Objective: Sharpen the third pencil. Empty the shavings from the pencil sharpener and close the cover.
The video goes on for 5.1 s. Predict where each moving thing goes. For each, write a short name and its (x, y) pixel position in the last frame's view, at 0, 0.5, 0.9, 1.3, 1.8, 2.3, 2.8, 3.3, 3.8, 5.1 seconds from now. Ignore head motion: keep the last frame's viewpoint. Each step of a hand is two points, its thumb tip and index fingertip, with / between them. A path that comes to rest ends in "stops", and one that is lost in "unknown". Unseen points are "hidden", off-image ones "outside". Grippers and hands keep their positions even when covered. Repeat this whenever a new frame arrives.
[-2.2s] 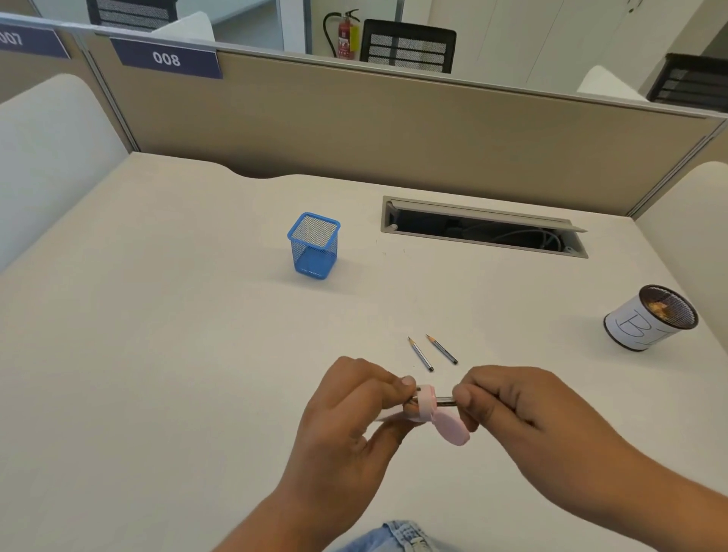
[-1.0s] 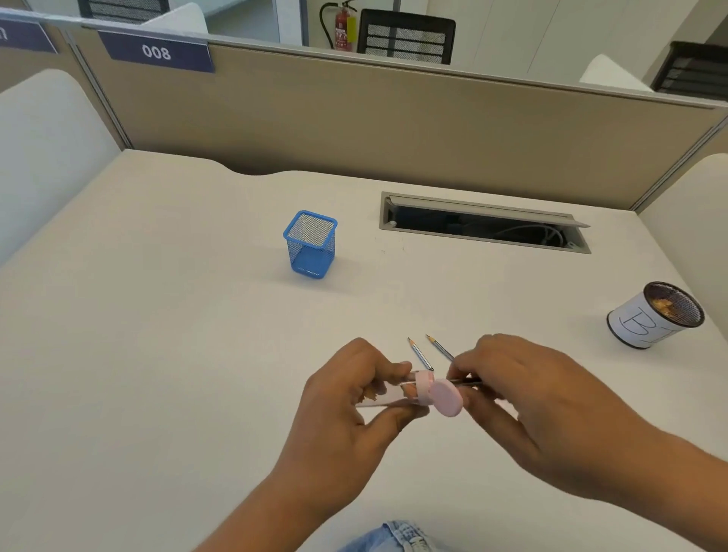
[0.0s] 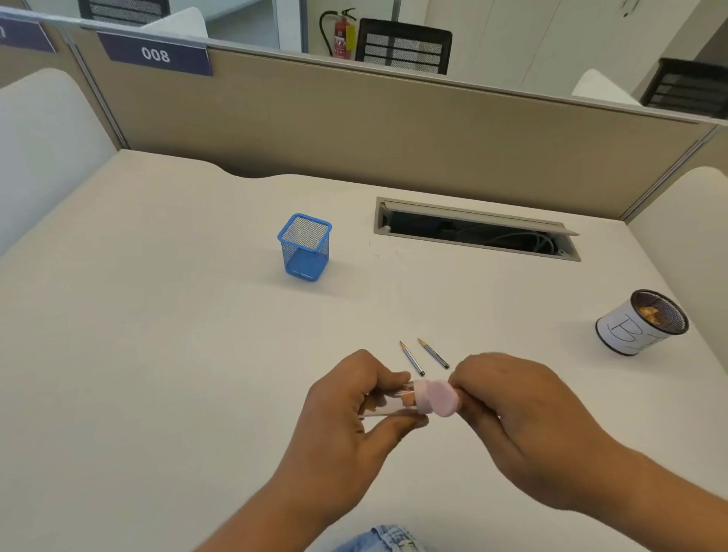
clear sharpener container: (389, 403) (389, 408) (395, 409) (386, 412) (400, 425) (385, 417) (406, 421) (372, 395) (357, 393) (371, 387)
pink sharpener top with flip cover: (425, 397) (425, 405) (428, 406) (423, 405) (429, 424) (422, 415) (423, 423) (396, 383) (365, 383) (383, 377)
short striped pencil: (442, 406) (441, 398) (443, 404) (461, 400) (444, 424) (444, 412) (440, 429) (431, 381) (434, 352) (444, 346)
left hand: (425, 410)/(403, 393) (423, 417)/(403, 402) (418, 408)/(410, 398) (423, 418)/(400, 404) (416, 422)/(413, 413) (426, 427)/(400, 411) (410, 415)/(407, 411) (398, 399)/(402, 378) (367, 393)/(368, 372) (380, 387)/(387, 377)
right hand: (445, 390)/(466, 421) (441, 392)/(446, 410) (446, 389)/(469, 429) (442, 395)/(448, 420) (448, 419)/(468, 450) (450, 416)/(462, 430) (438, 421)/(462, 465) (435, 384)/(426, 389) (435, 358)/(431, 360) (422, 344)/(418, 337)

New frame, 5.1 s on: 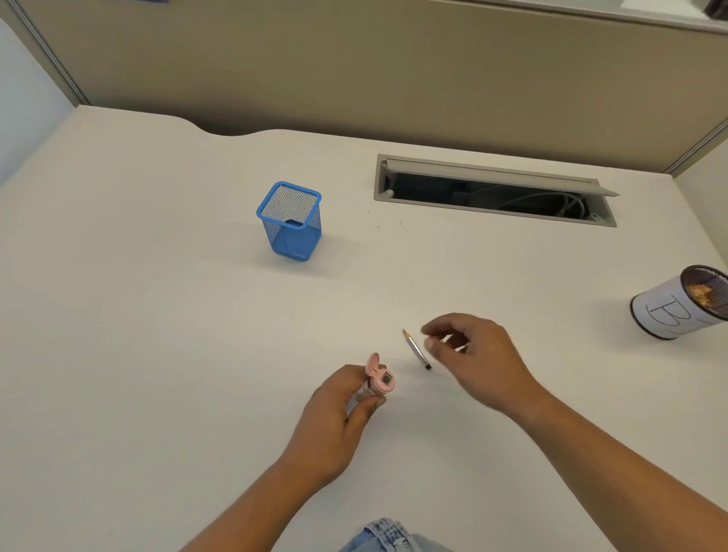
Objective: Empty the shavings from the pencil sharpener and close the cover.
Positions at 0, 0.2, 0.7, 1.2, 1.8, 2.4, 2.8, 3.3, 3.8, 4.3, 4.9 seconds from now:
clear sharpener container: (367, 393) (373, 398) (385, 415) (490, 507) hidden hidden hidden hidden (519, 478) (521, 451) (521, 412)
pink sharpener top with flip cover: (381, 381) (396, 385) (421, 401) (546, 493) outside (558, 508) (559, 510) (560, 513) (546, 496) (571, 466) (581, 421)
left hand: (378, 392)/(386, 381) (392, 398)/(403, 386) (416, 421)/(428, 391) (538, 511)/(548, 490) outside (541, 501)/(529, 492) (484, 507)/(463, 542) (512, 501)/(542, 548) (546, 488)/(517, 497) (547, 443)/(505, 455) (542, 411)/(519, 437)
right hand: (428, 341)/(422, 333) (390, 372)/(380, 352) (435, 418)/(444, 407) (553, 518)/(565, 500) outside (536, 495)/(572, 504) (470, 459)/(524, 493) (509, 457)/(572, 502) (547, 438)/(559, 474) (584, 413)/(584, 470) (591, 380)/(573, 426)

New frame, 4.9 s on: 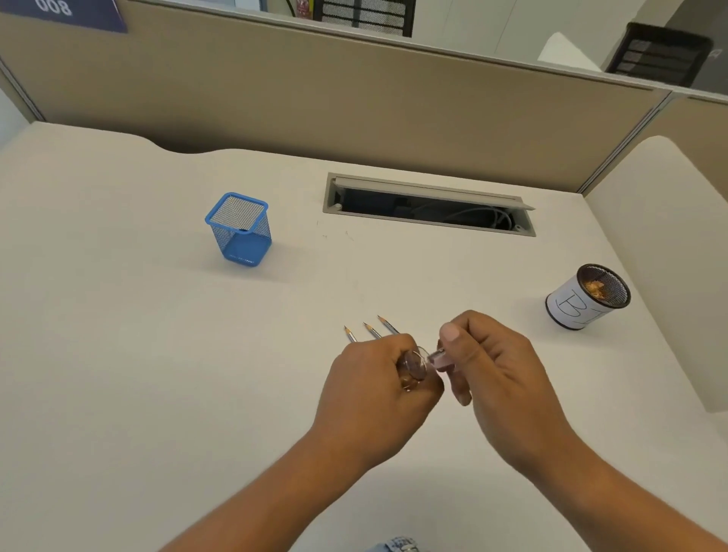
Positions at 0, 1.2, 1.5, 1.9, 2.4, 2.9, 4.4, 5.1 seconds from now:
clear sharpener container: (412, 368) (579, 275) (595, 270) (608, 272) (543, 279) (386, 382) (302, 426) (340, 402)
pink sharpener top with flip cover: (440, 360) (478, 361) (483, 360) (486, 358) (496, 353) (456, 383) (353, 419) (378, 404)
left hand: (430, 367)/(408, 387) (581, 286)/(582, 263) (605, 270)/(613, 260) (614, 269)/(631, 269) (551, 286)/(555, 265) (387, 404)/(385, 376) (297, 459)/(306, 416) (339, 418)/(343, 386)
right hand: (444, 325)/(438, 366) (487, 346)/(483, 359) (489, 347)/(486, 357) (489, 350)/(487, 358) (498, 349)/(496, 352) (452, 403)/(454, 373) (341, 447)/(335, 415) (372, 421)/(370, 399)

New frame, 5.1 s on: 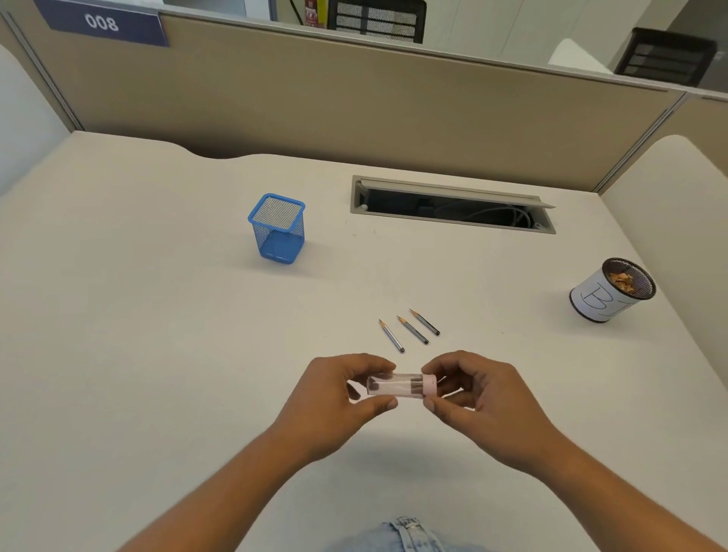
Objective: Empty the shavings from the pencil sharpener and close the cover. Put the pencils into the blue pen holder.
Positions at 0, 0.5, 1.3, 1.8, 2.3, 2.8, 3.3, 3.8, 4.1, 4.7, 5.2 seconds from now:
pink sharpener top with flip cover: (429, 386) (418, 374) stops
short striped pencil: (391, 336) (391, 336) (391, 336) (392, 337) (389, 339) (370, 312) (270, 178) hidden hidden hidden hidden
short striped pencil: (413, 330) (413, 330) (413, 330) (410, 327) (409, 322) (402, 317) (380, 300) (390, 300) (384, 300) (350, 267) (317, 244)
short striped pencil: (424, 322) (424, 322) (424, 322) (425, 322) (416, 324) (414, 320) (390, 303) (400, 305) (394, 304) (360, 271) (337, 254)
left hand: (394, 399)/(395, 369) (393, 377)/(392, 358) (377, 349)/(371, 327) (384, 324)/(388, 317) (376, 327)/(378, 321) (358, 306)/(359, 306) (251, 173)/(255, 172) (272, 224)/(269, 213) (281, 217)/(272, 210) (332, 249)/(328, 245) (310, 230)/(313, 229)
right hand: (426, 400)/(424, 379) (418, 376)/(415, 369) (443, 338)/(442, 324) (419, 334)/(426, 315) (420, 330)/(416, 321) (417, 322)/(415, 322) (389, 310)/(388, 310) (397, 317)/(399, 312) (391, 313)/(393, 311) (356, 282)/(355, 276) (331, 257)/(328, 250)

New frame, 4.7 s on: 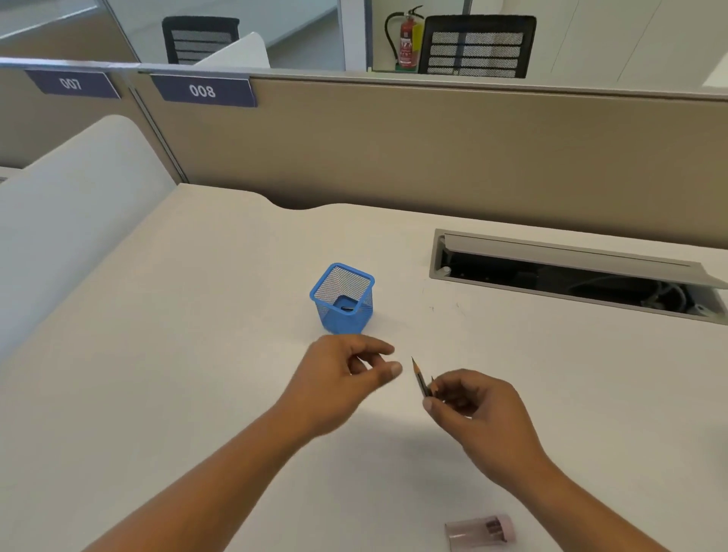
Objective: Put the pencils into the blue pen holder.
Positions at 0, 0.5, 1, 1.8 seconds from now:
short striped pencil: (421, 379) (376, 357) (337, 296) hidden
short striped pencil: (435, 386) (403, 364) (360, 283) (349, 306)
left hand: (399, 363)/(395, 353) (372, 341)/(376, 339) (324, 279)/(329, 272) (326, 294)/(334, 291)
right hand: (427, 403)/(427, 399) (397, 371)/(393, 364) (362, 262)/(358, 264) (358, 292)/(345, 292)

